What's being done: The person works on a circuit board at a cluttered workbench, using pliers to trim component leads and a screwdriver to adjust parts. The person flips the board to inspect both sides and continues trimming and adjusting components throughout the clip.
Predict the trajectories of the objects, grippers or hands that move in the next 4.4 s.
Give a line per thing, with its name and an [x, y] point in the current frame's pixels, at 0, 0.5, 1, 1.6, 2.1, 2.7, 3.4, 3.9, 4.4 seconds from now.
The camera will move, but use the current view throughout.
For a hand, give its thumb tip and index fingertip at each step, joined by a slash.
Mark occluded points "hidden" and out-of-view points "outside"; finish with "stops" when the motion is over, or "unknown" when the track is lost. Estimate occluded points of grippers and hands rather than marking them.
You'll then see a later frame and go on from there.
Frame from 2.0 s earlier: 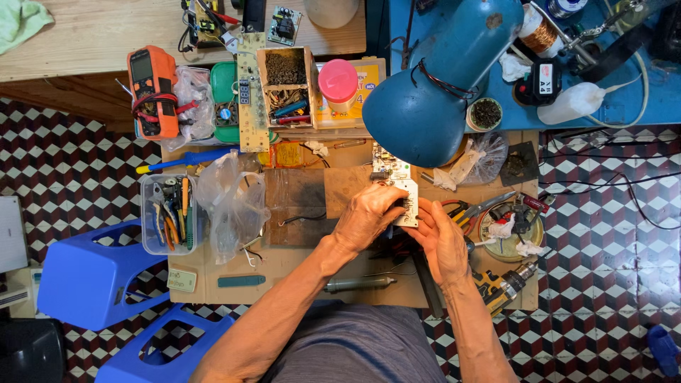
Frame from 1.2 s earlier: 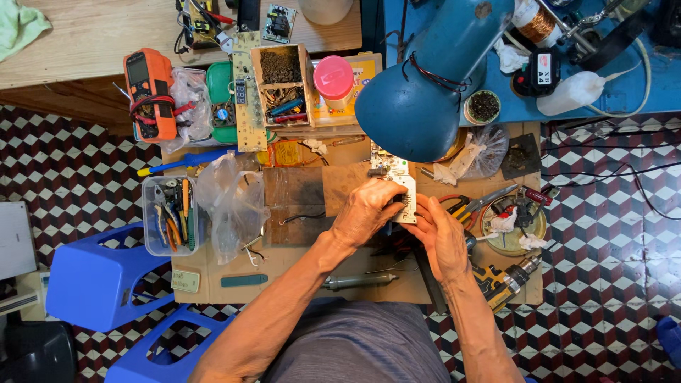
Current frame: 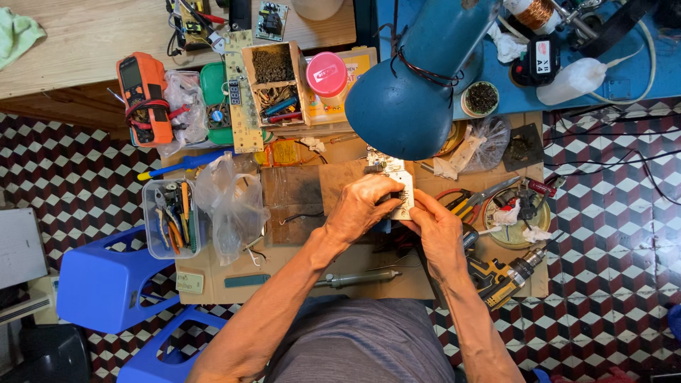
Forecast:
left hand: [399, 204]/[401, 186] [395, 203]/[396, 196] [398, 200]/[402, 191] [397, 200]/[400, 192] [393, 201]/[401, 192] [397, 199]/[392, 179] [397, 201]/[397, 186] [397, 201]/[393, 174] [371, 191]/[388, 178]

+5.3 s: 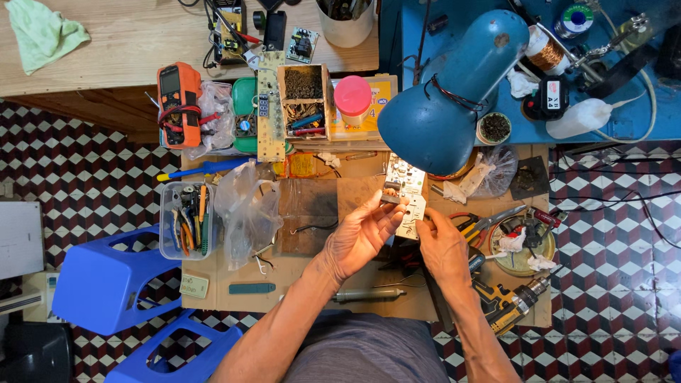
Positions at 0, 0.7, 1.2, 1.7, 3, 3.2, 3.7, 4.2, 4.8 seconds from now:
small dark electronic component: [390, 196] [348, 195] [355, 208] [384, 189] [403, 200] stops
red and black needle-nose pliers: [406, 261] [406, 261] [406, 261] [413, 265] [407, 247] stops
left hand: [374, 193]/[393, 191] [344, 198]/[346, 187] [352, 216]/[357, 196] [375, 190]/[384, 180] [404, 191]/[411, 190] stops
right hand: [419, 219]/[424, 208] [443, 252]/[440, 245] [419, 272]/[411, 250] [414, 271]/[414, 267] [416, 260]/[404, 260] [417, 261]/[406, 261] stops

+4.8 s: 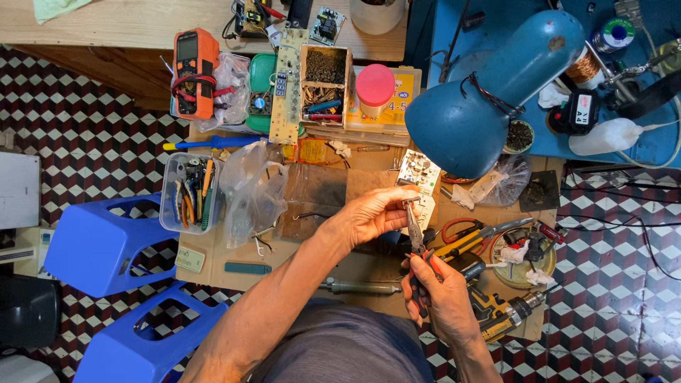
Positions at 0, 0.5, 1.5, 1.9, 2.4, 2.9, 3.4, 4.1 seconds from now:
small dark electronic component: [408, 201] [409, 201] [405, 202] [406, 201] [406, 201] [365, 174] [329, 207] [335, 218]
red and black needle-nose pliers: [417, 249] [416, 252] [415, 251] [415, 250] [415, 250] [407, 288] [392, 268] [393, 277]
left hand: [410, 192]/[416, 192] [410, 192]/[416, 193] [409, 193]/[414, 193] [409, 192]/[415, 190] [407, 191]/[415, 189] [355, 175]/[360, 169] [329, 206]/[327, 200] [328, 212]/[327, 203]
right hand: [418, 260]/[404, 265] [416, 262]/[400, 261] [416, 260]/[400, 264] [415, 259]/[400, 267] [414, 257]/[398, 264] [407, 297]/[413, 303] [414, 264]/[416, 258] [440, 241]/[436, 252]

